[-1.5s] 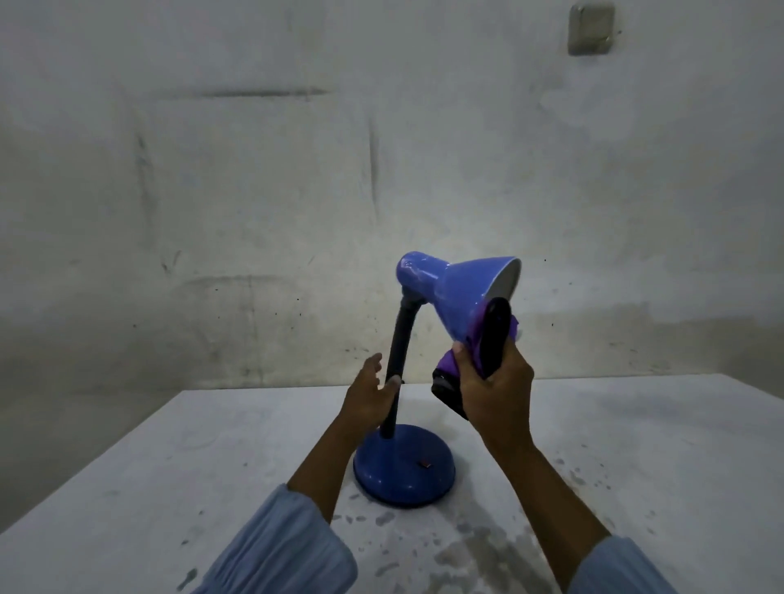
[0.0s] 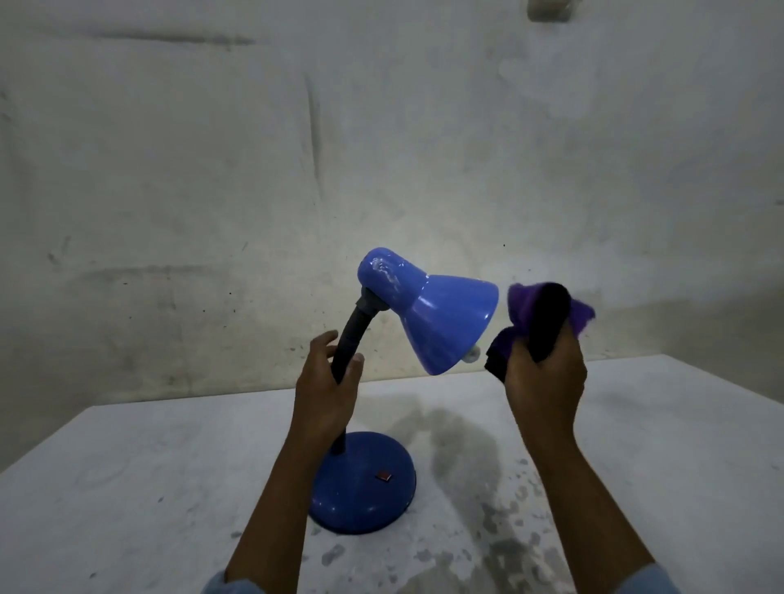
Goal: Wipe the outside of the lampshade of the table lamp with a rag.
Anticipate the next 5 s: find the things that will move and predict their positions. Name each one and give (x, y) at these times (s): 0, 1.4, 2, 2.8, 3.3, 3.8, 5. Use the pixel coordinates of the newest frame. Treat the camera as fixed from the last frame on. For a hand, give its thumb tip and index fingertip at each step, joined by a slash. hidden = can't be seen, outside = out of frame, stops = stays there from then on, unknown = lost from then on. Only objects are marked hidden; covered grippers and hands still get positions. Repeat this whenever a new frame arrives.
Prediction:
purple rag with black trim: (539, 318) (453, 302) (436, 358) (481, 264) (476, 261) (454, 269) (411, 345)
left hand: (357, 351)/(338, 326) (374, 310)/(368, 305) (370, 337)/(355, 293) (350, 340)/(346, 308) stops
right hand: (518, 335)/(531, 307) (458, 326)/(444, 303) (431, 393)/(428, 370) (518, 284)/(458, 265) (497, 270)/(462, 274) (474, 286)/(438, 276) (423, 378)/(412, 367)

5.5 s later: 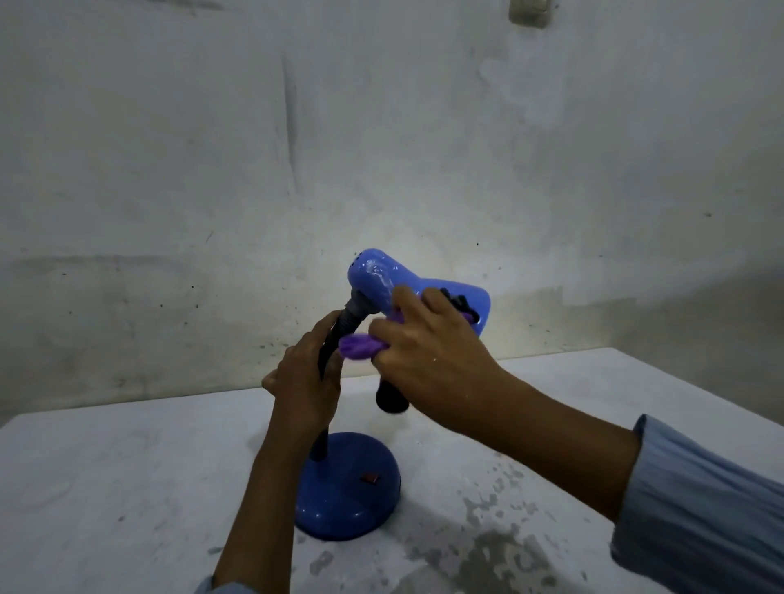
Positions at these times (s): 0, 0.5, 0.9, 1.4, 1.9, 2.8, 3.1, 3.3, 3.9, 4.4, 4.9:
blue desk lamp: (402, 284) (415, 300) (418, 307) (399, 287) (406, 329) (414, 308) (415, 303) (419, 300) (417, 306) (402, 308) (342, 308)
purple rag with black trim: (374, 349) (383, 385) (471, 263) (400, 336) (377, 268) (401, 236) (437, 236) (489, 248) (500, 241) (465, 251) (431, 257)
left hand: (341, 343)/(334, 306) (339, 342)/(332, 308) (338, 342)/(333, 308) (340, 340)/(335, 306) (340, 343)/(331, 306) (339, 343)/(334, 307) (344, 343)/(336, 305) (429, 343)/(354, 276) (442, 371)/(400, 301) (407, 372)/(355, 304) (283, 347)/(275, 303)
right hand: (397, 367)/(394, 359) (411, 406)/(413, 400) (489, 283)/(456, 264) (417, 351)/(399, 336) (394, 280)/(377, 258) (424, 255)/(397, 249) (457, 256)/(421, 243) (487, 257)/(471, 250) (511, 273)/(471, 239) (508, 279)/(447, 263) (454, 289)/(406, 253)

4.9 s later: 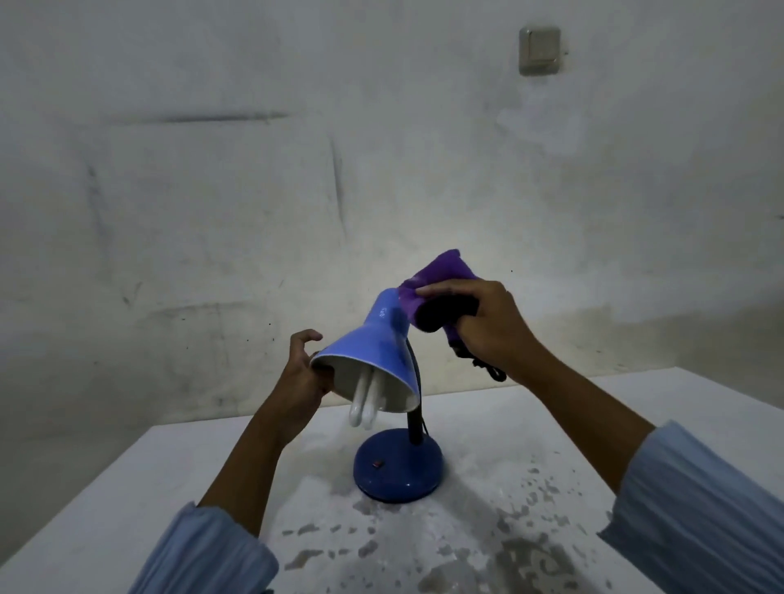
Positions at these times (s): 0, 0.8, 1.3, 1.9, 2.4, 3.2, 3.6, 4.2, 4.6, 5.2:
blue desk lamp: (377, 337) (357, 348) (349, 348) (354, 357) (359, 335) (362, 296) (367, 297) (365, 292) (367, 298) (365, 300)
purple rag with black trim: (439, 294) (402, 333) (397, 343) (375, 314) (421, 342) (408, 359) (434, 351) (355, 350) (360, 371) (360, 365)
left hand: (333, 369)/(326, 335) (357, 362)/(338, 322) (354, 361)/(326, 338) (419, 388)/(311, 342) (378, 363)/(295, 330) (353, 252)/(330, 294) (355, 260)/(333, 295) (352, 266)/(335, 293) (357, 262)/(326, 292) (359, 264)/(318, 290)
right hand: (461, 318)/(417, 292) (421, 354)/(384, 335) (415, 363)/(374, 342) (400, 328)/(359, 303) (403, 370)/(411, 346) (395, 388)/(398, 359) (421, 362)/(426, 342) (349, 362)/(355, 316) (370, 367)/(382, 350) (362, 369)/(365, 339)

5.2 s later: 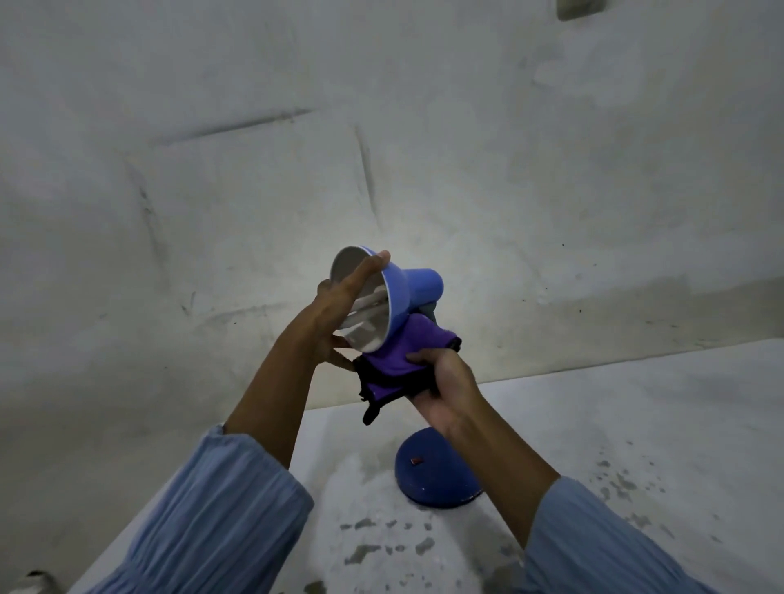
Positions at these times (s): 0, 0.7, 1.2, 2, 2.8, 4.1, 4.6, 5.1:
blue desk lamp: (398, 293) (395, 291) (395, 291) (418, 294) (433, 298) (436, 300) (434, 296) (440, 300)
purple rag with black trim: (402, 359) (435, 318) (381, 341) (324, 326) (373, 283) (476, 389) (410, 359) (395, 279)
left hand: (389, 255)/(353, 285) (354, 251)/(291, 247) (386, 322)/(370, 300) (327, 304)/(300, 283) (356, 299)/(368, 273) (471, 366)/(475, 358) (408, 340)/(409, 332) (384, 290)/(396, 258)
right hand: (403, 363)/(405, 332) (450, 294)/(464, 266) (427, 271)/(412, 268) (484, 288)/(466, 283) (481, 295)/(468, 293) (492, 317)/(478, 297) (491, 306)/(480, 302) (502, 312)/(483, 304)

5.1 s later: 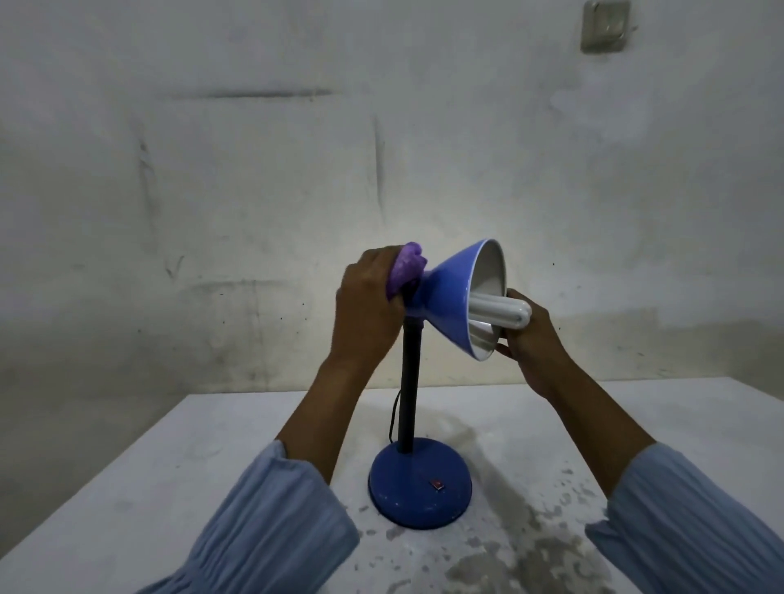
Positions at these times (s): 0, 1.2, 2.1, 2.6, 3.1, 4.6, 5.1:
purple rag with black trim: (405, 269) (413, 457) (409, 482) (446, 479) (399, 459) (425, 497) (428, 458)
left hand: (394, 278)/(409, 249) (421, 464)/(404, 422) (404, 444)/(403, 419) (413, 480)/(406, 456) (368, 432)/(398, 440) (413, 533)/(385, 445) (410, 516)/(376, 442)
right hand: (500, 316)/(484, 306) (495, 306)/(483, 299) (420, 459)/(424, 437) (485, 421)/(488, 412) (378, 525)/(383, 481) (446, 493)/(434, 490) (446, 481)/(423, 456)

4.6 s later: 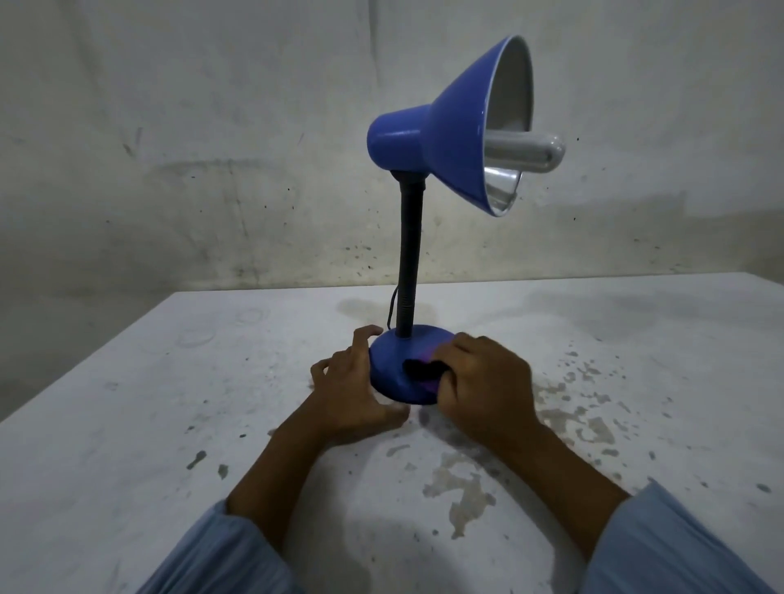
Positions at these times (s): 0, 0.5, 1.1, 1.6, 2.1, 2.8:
purple rag with black trim: (426, 371) (430, 339) (428, 326) (400, 377) (495, 337) (540, 306)
left hand: (413, 406)/(383, 326) (410, 391)/(373, 324) (420, 389)/(370, 324) (423, 413)/(379, 312) (459, 388)/(405, 312) (465, 310)/(437, 288)
right hand: (449, 367)/(435, 365) (447, 360)/(423, 338) (436, 347)/(419, 323) (404, 389)/(398, 387) (518, 328)/(498, 322) (554, 309)/(547, 299)

